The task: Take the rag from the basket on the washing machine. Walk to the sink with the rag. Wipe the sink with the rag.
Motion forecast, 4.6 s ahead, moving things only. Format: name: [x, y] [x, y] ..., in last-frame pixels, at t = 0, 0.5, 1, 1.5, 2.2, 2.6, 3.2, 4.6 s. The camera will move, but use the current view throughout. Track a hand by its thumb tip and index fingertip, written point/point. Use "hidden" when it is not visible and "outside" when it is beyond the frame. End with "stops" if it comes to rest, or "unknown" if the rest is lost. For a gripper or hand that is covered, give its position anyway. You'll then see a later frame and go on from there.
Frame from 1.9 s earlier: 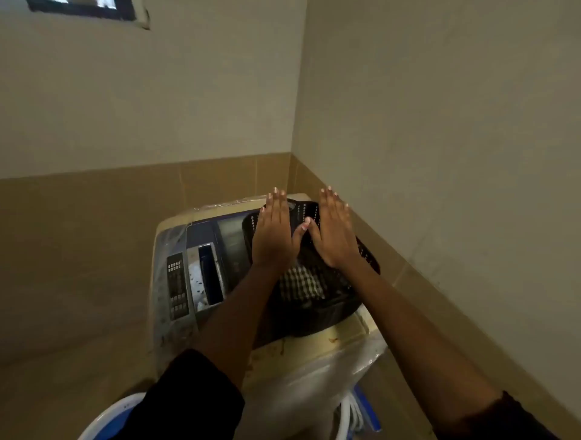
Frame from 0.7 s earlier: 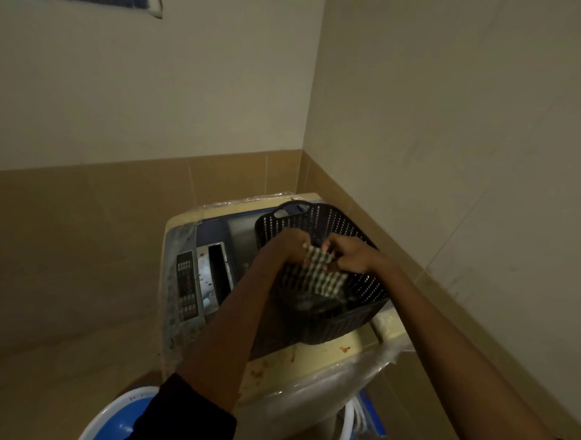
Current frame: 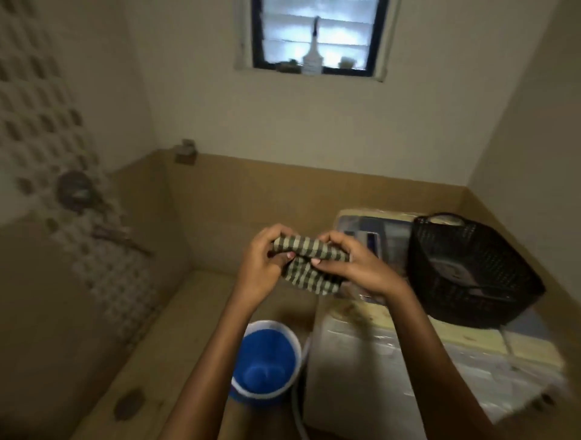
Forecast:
green checkered rag: [310, 265] outside hidden hidden outside outside outside outside
left hand: [289, 256]/[299, 243] outside unknown
right hand: [313, 264]/[312, 249] outside unknown

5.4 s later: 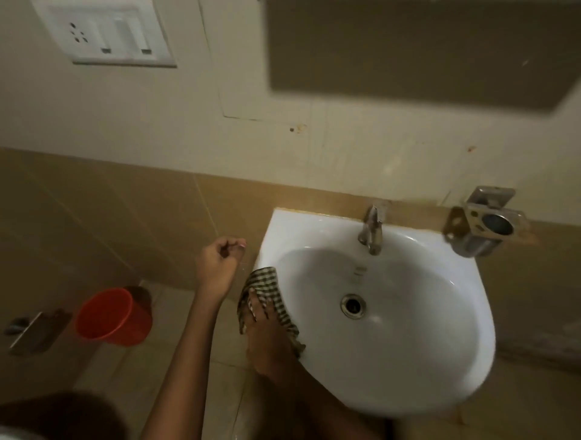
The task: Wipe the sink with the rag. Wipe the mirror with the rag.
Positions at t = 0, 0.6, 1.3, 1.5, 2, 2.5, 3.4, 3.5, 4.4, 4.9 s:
green checkered rag: [268, 307] [388, 393] [430, 279] [405, 272] [418, 326] [287, 285] [304, 321] [336, 346] [348, 294] [447, 217]
left hand: [241, 244]/[244, 243] [271, 278]/[263, 272] [258, 292]/[253, 274] [257, 291]/[253, 271] [259, 292]/[253, 274] [257, 281]/[256, 273] [258, 288]/[251, 273] [258, 290]/[251, 273] [282, 228]/[288, 246] [457, 196]/[442, 184]
right hand: [246, 334]/[243, 299] [379, 425]/[371, 399] [470, 330]/[433, 298] [435, 307]/[403, 291] [405, 337]/[390, 320] [277, 298]/[275, 270] [305, 329]/[302, 310] [333, 354]/[322, 331] [357, 287]/[341, 278] [436, 236]/[433, 188]

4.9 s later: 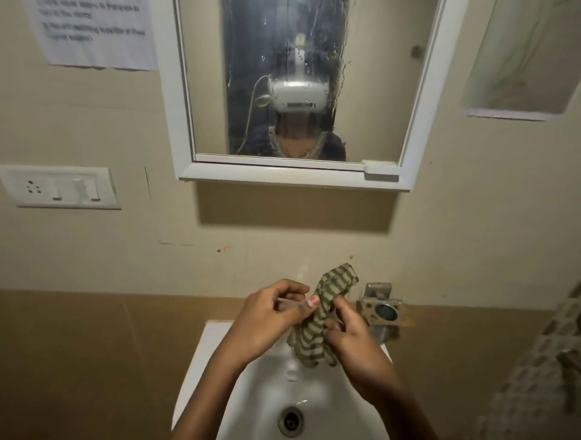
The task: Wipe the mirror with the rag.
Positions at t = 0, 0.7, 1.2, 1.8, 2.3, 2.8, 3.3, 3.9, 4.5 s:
green checkered rag: [321, 316] [319, 360] [347, 339] [383, 4] outside outside outside outside [383, 14]
left hand: [318, 301]/[314, 292] [324, 332]/[328, 327] [307, 338]/[308, 318] [362, 9]/outside outside outside outside outside outside
right hand: [322, 331]/[309, 296] [324, 354]/[331, 332] [346, 319]/[360, 305] outside outside outside outside outside outside

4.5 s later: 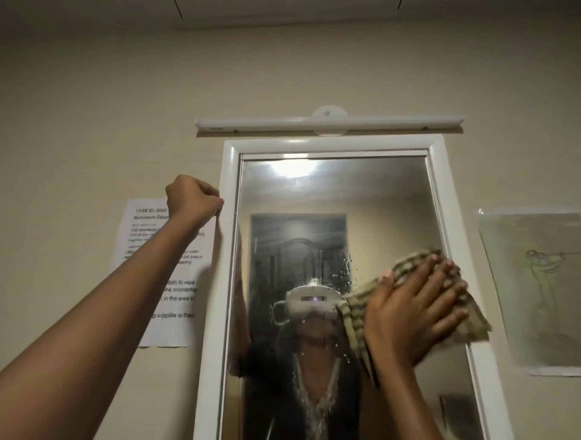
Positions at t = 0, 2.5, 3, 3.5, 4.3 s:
green checkered rag: [409, 310] hidden outside outside hidden
left hand: [217, 202]/[215, 194] [221, 277]/[210, 274] [223, 271]/[208, 262] [215, 322]/[223, 305] unknown

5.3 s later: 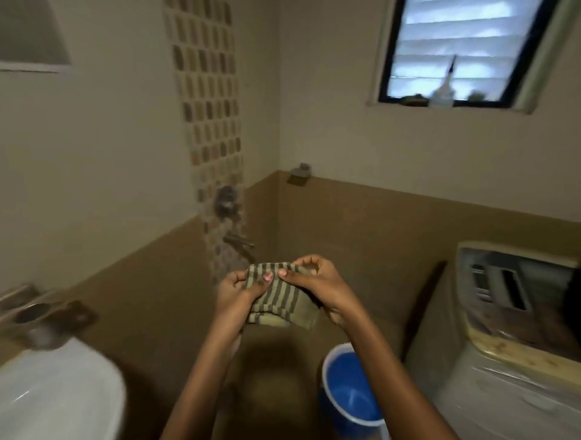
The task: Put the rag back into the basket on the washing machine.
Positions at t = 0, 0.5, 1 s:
green checkered rag: [280, 295] outside outside
left hand: [270, 279]/[263, 275] [573, 277]/[580, 266] outside
right hand: [278, 273]/[291, 266] outside outside

